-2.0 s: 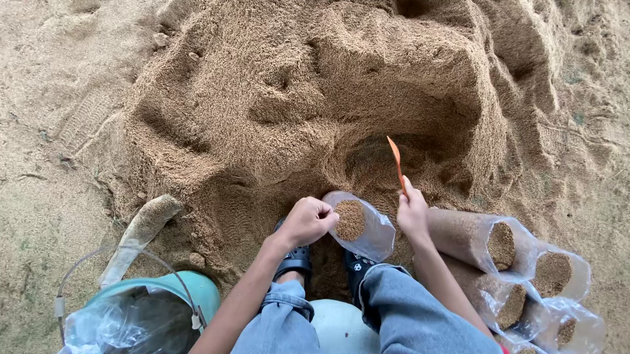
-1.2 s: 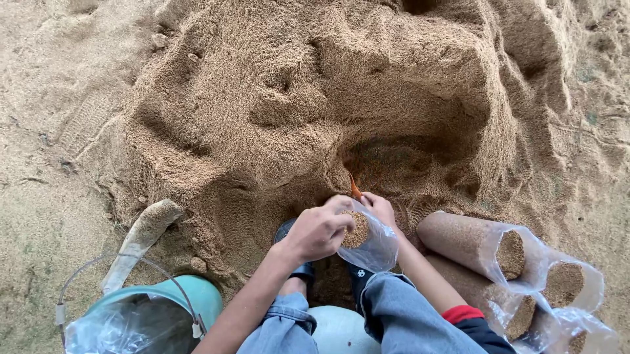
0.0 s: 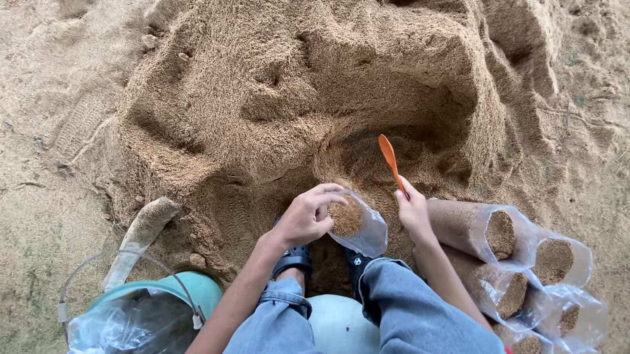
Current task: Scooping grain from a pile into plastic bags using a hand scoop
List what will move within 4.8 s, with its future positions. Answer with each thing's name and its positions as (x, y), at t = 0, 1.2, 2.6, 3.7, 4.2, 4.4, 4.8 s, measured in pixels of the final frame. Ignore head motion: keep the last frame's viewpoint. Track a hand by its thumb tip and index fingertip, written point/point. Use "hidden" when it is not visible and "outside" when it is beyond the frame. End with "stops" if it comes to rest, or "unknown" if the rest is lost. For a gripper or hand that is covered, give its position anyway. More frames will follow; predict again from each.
orange plastic scoop: (392, 163) (391, 200) (346, 177) (390, 142) (353, 154) (345, 163) (360, 168)
left hand: (327, 218)/(346, 202) (332, 199)/(321, 196) (312, 176)/(305, 190) (314, 178)/(308, 192) (315, 180)/(309, 193) (315, 181)/(309, 194) (339, 222)/(318, 231)
right hand: (397, 195)/(396, 179) (403, 211)/(408, 210) (356, 188)/(353, 186) (396, 172)/(396, 157) (369, 170)/(364, 167) (358, 175)/(354, 173) (373, 175)/(374, 181)

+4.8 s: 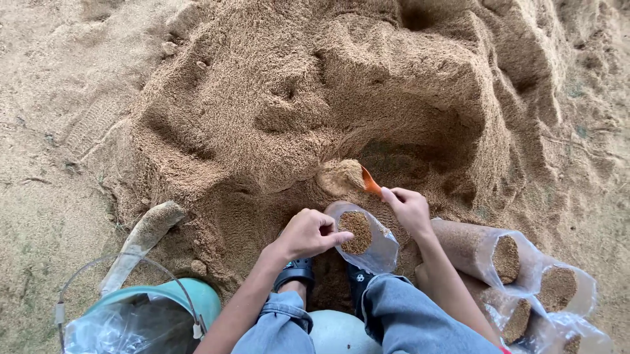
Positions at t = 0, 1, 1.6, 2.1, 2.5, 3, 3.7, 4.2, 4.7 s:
orange plastic scoop: (368, 183) (361, 156) (378, 189) (396, 193) (410, 150) (361, 166) (397, 211) (394, 163) (353, 183)
left hand: (348, 235)/(326, 243) (335, 233)/(324, 242) stops
right hand: (380, 190)/(381, 197) (370, 188)/(364, 173) (388, 200)/(385, 204) (417, 214)/(410, 221) (394, 174)/(400, 167) (372, 187)/(367, 183) (416, 224)/(412, 235) (408, 191)/(403, 184) (360, 191)/(359, 194)

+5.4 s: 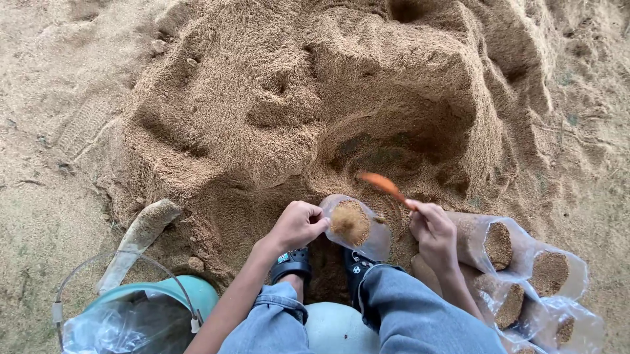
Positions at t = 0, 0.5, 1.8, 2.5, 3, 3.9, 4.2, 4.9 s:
orange plastic scoop: (388, 187) (364, 148) (437, 180) (401, 161) (349, 168) (376, 217) (384, 175) (348, 174)
right hand: (412, 212)/(407, 203) (370, 175)/(368, 162) (423, 209)/(433, 200) (386, 189)/(396, 174) (362, 187)/(357, 181) (402, 237)/(401, 234) (396, 208)/(393, 199) (360, 185)/(357, 185)

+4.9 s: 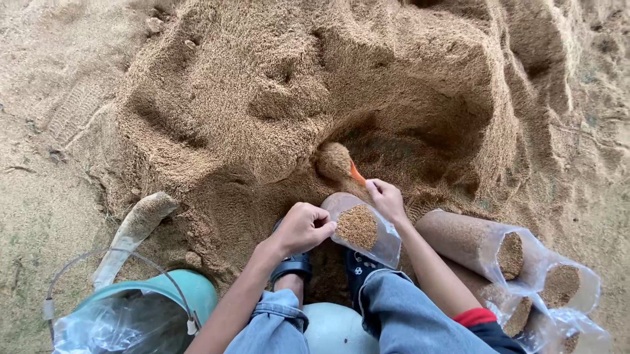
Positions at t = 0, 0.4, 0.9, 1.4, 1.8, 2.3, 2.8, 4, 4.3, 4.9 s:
orange plastic scoop: (353, 172) (397, 197) (411, 146) (358, 147) (345, 169) (389, 185) (425, 154) (398, 200) (418, 169) (344, 170)
right hand: (365, 184)/(362, 183) (415, 212)/(408, 219) (420, 177)/(414, 171) (367, 179)/(365, 162) (355, 184)/(351, 182) (404, 197)/(398, 211) (433, 192)/(430, 182) (418, 215)/(417, 234) (434, 201)/(426, 192) (357, 191)/(352, 185)

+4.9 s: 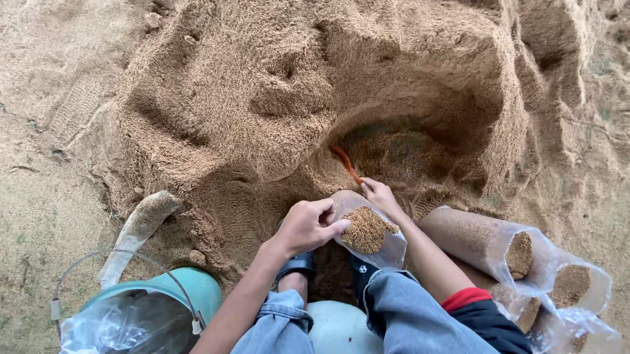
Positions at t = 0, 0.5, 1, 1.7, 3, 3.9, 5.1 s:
orange plastic scoop: (348, 165) (387, 175) (415, 205) (398, 183) (371, 182) (407, 154) (406, 201)
left hand: (347, 225)/(327, 223) (335, 225)/(356, 209) (341, 221)/(348, 202) (338, 236)/(327, 245) (346, 226)/(332, 237) (339, 232)/(330, 240) (336, 232)/(326, 239)
right hand: (360, 187)/(356, 181) (404, 191)/(397, 192) (416, 235)/(416, 237) (406, 221)/(410, 226) (383, 191)/(380, 203) (420, 191)/(413, 178) (432, 221)/(425, 228)

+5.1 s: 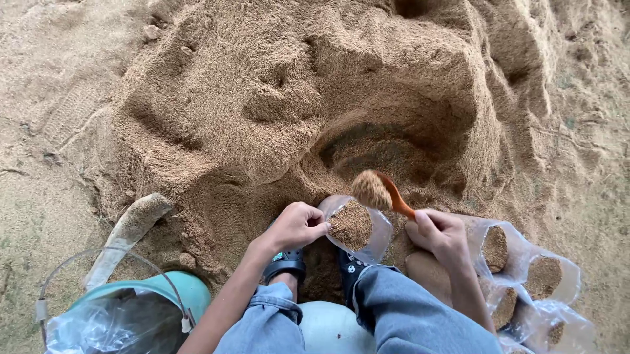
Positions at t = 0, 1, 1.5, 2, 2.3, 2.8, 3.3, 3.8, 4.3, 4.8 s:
orange plastic scoop: (391, 197) (341, 184) (384, 181) (402, 169) (438, 141) (367, 145) (354, 159) (362, 173) (387, 215) (380, 148)
right hand: (415, 215)/(409, 221) (355, 189)/(351, 185) (409, 198)/(404, 197) (417, 204)/(414, 194) (423, 171)/(433, 157) (385, 176)/(376, 160) (368, 183)/(364, 175) (377, 190)/(374, 189) (418, 235)/(417, 228) (388, 178)/(386, 168)

